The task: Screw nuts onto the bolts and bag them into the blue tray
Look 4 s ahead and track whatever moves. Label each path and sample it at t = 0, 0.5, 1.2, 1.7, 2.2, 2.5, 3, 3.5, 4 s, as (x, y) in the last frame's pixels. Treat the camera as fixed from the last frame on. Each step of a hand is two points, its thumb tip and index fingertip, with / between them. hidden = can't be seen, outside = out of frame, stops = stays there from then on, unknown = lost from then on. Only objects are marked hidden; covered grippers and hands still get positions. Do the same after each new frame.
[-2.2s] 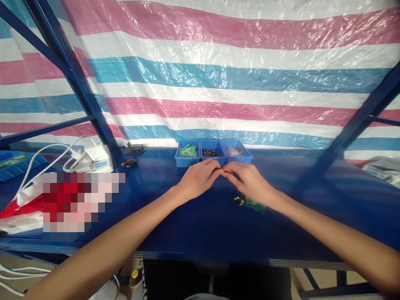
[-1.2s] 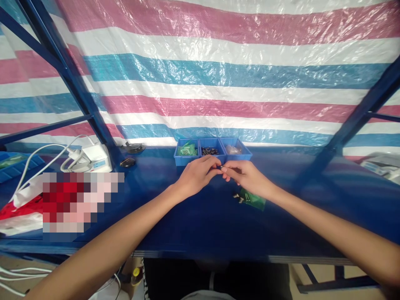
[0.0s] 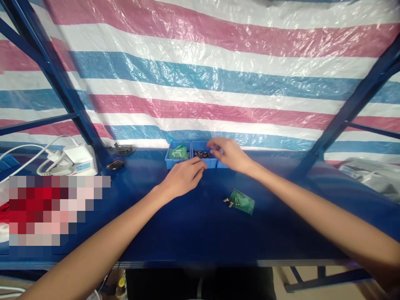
small dark bolt with nut: (226, 200) (226, 200) (226, 184) (210, 175) (213, 173) (214, 174) (214, 172) (215, 173) (211, 169)
small dark bolt with nut: (231, 204) (231, 204) (229, 187) (210, 183) (205, 189) (200, 193) stops
left hand: (203, 169)/(207, 169) (219, 188)/(220, 187) (215, 187)/(217, 186) (210, 177)/(212, 174) (216, 171)/(211, 171) (215, 172)/(216, 168) (215, 180)/(221, 172) (214, 173)/(215, 171) (210, 169)/(211, 169)
right hand: (213, 150)/(208, 148) (242, 203)/(232, 191) (228, 191)/(224, 185) (216, 182)/(211, 177) (214, 175)/(212, 176) (215, 175)/(214, 175) (214, 172)/(216, 173) (215, 172)/(217, 178) (216, 175)/(210, 165)

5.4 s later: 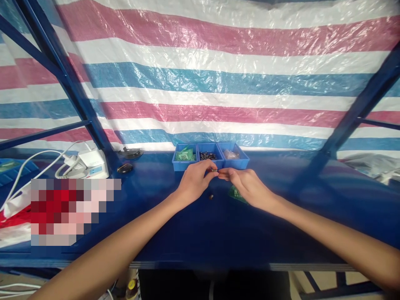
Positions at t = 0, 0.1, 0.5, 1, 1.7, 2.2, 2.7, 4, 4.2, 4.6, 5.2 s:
small dark bolt with nut: (217, 172) (218, 171) (221, 171) (222, 171) (219, 162) hidden hidden hidden hidden hidden hidden
small dark bolt with nut: (211, 197) (211, 197) (211, 197) (211, 197) (211, 197) (211, 197) (211, 194) (219, 178) (218, 177) stops
left hand: (217, 172)/(217, 171) (217, 170)/(219, 169) (220, 169)/(222, 171) (223, 174)/(224, 171) (215, 164)/(215, 162) (204, 164)/(207, 176) (214, 169)/(213, 179) (214, 179)/(214, 186) (215, 179)/(213, 185) (216, 178)/(215, 177) (219, 178)/(215, 180)
right hand: (228, 171)/(216, 174) (227, 173)/(217, 175) (225, 175)/(219, 173) (221, 177)/(218, 165) (222, 163)/(218, 163) (216, 175)/(210, 171) (212, 195)/(209, 198) (221, 178)/(218, 180) (221, 177)/(219, 182) (221, 175)/(217, 177) (219, 176)/(218, 175)

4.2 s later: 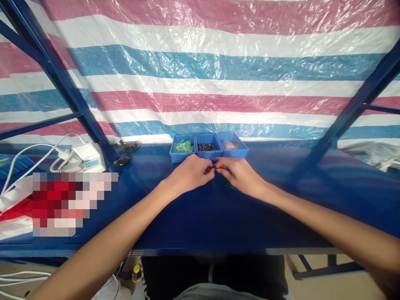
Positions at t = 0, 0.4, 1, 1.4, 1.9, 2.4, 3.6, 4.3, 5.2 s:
small green plastic bag: (234, 186) (234, 186) (234, 186) (234, 186) (234, 186) (234, 186) (234, 186) (225, 173) (218, 161)
small dark bolt with nut: (215, 167) (215, 166) (215, 165) (215, 165) (215, 165) (217, 164) (216, 141) hidden hidden
left hand: (212, 170)/(210, 176) (214, 169)/(213, 168) (216, 169)/(213, 171) (218, 169)/(218, 168) (217, 164)/(217, 167) (217, 166)/(222, 164) (211, 170)/(211, 171) (219, 183)/(221, 174) (212, 164)/(207, 171)
right hand: (219, 168)/(216, 173) (219, 165)/(215, 168) (216, 167)/(215, 166) (215, 165)/(216, 166) (216, 171)/(213, 172) (216, 164)/(218, 169) (218, 143)/(214, 140) (226, 183)/(234, 175) (214, 165)/(217, 161)

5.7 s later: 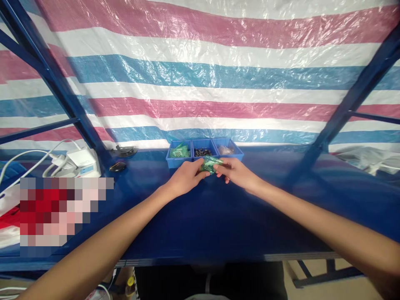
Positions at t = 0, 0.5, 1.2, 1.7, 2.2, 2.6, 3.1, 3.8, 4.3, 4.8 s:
small green plastic bag: (211, 165) (212, 167) (207, 163) (205, 166) (205, 165) (208, 164) (211, 165) (208, 160) (202, 157) (179, 137)
left hand: (209, 173)/(201, 174) (205, 174)/(210, 161) (203, 173)/(207, 154) (200, 174)/(205, 158) (199, 175)/(204, 158) (201, 174)/(207, 159) (210, 176)/(211, 155) (207, 167)/(209, 151) (199, 158)/(205, 154) (176, 140)/(179, 136)
right hand: (212, 166)/(213, 171) (211, 164)/(215, 173) (212, 168)/(211, 170) (210, 172)/(208, 163) (213, 173)/(207, 162) (211, 167)/(210, 165) (211, 164)/(217, 173) (214, 165)/(215, 162) (210, 160)/(207, 155) (181, 139)/(187, 142)

